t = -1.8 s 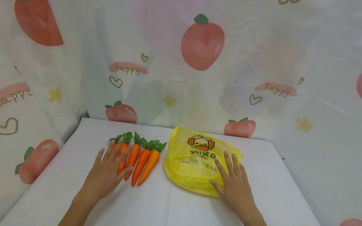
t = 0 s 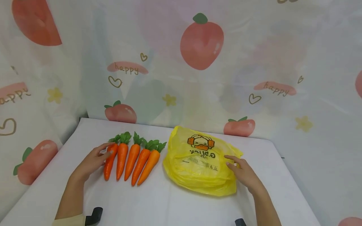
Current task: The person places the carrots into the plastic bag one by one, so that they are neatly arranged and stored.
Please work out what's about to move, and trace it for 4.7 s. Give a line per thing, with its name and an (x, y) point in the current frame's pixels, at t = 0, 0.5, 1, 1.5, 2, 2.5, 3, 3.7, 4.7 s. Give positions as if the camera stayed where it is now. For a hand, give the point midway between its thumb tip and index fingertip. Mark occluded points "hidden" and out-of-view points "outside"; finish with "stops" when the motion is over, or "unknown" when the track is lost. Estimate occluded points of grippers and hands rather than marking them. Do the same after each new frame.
orange carrot with green leaves: (110, 158) (110, 158) (110, 157) (111, 153) (119, 147) (130, 144) (148, 135) (172, 133) (194, 144)
left hand: (122, 148) (125, 153) (124, 154) (123, 147) (131, 142) (141, 139) (158, 130) (182, 130) (204, 139)

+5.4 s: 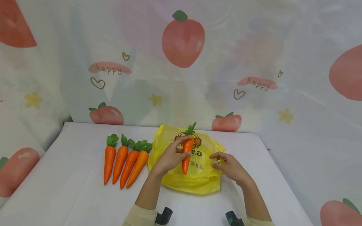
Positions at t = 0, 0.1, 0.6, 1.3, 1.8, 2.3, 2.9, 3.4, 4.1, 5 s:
orange carrot with green leaves: (187, 150) (188, 152) (197, 155) (199, 159) (203, 157) stops
left hand: (198, 145) (200, 146) (208, 150) (210, 154) (212, 153) (214, 157) (214, 157) (211, 154) (201, 144) (182, 139)

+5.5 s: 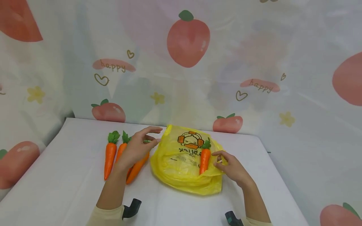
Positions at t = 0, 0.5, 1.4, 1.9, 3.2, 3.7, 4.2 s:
left hand: (168, 135) (144, 136) (120, 138) (115, 141) (121, 146) (123, 149) (121, 146)

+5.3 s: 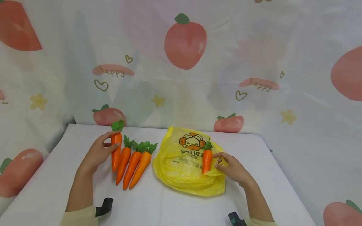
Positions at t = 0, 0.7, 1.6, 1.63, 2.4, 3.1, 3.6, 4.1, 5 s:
orange carrot with green leaves: (116, 148) (132, 144) (149, 142) (150, 142) (163, 142) (179, 146) (186, 151) (194, 153) (198, 157)
left hand: (127, 138) (143, 134) (161, 132) (161, 132) (176, 132) (192, 138) (199, 142) (206, 145) (209, 150)

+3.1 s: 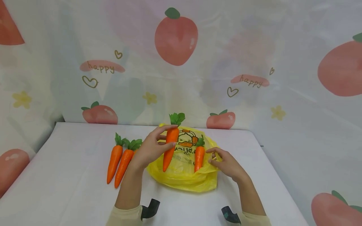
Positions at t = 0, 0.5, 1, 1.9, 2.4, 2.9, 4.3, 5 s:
orange carrot with green leaves: (171, 143) (178, 147) (186, 150) (191, 154) (191, 154) (191, 152) (190, 156) (190, 156)
left hand: (184, 135) (191, 139) (198, 142) (202, 147) (202, 146) (199, 142) (200, 149) (199, 149)

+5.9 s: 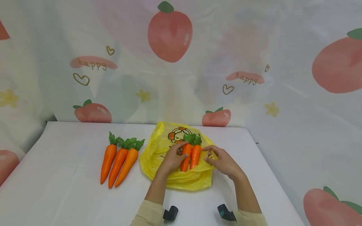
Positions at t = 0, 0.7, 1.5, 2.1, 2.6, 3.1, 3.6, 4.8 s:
left hand: (195, 148) (194, 144) (189, 143) (188, 156) (174, 159) (151, 159) (124, 149) (120, 153)

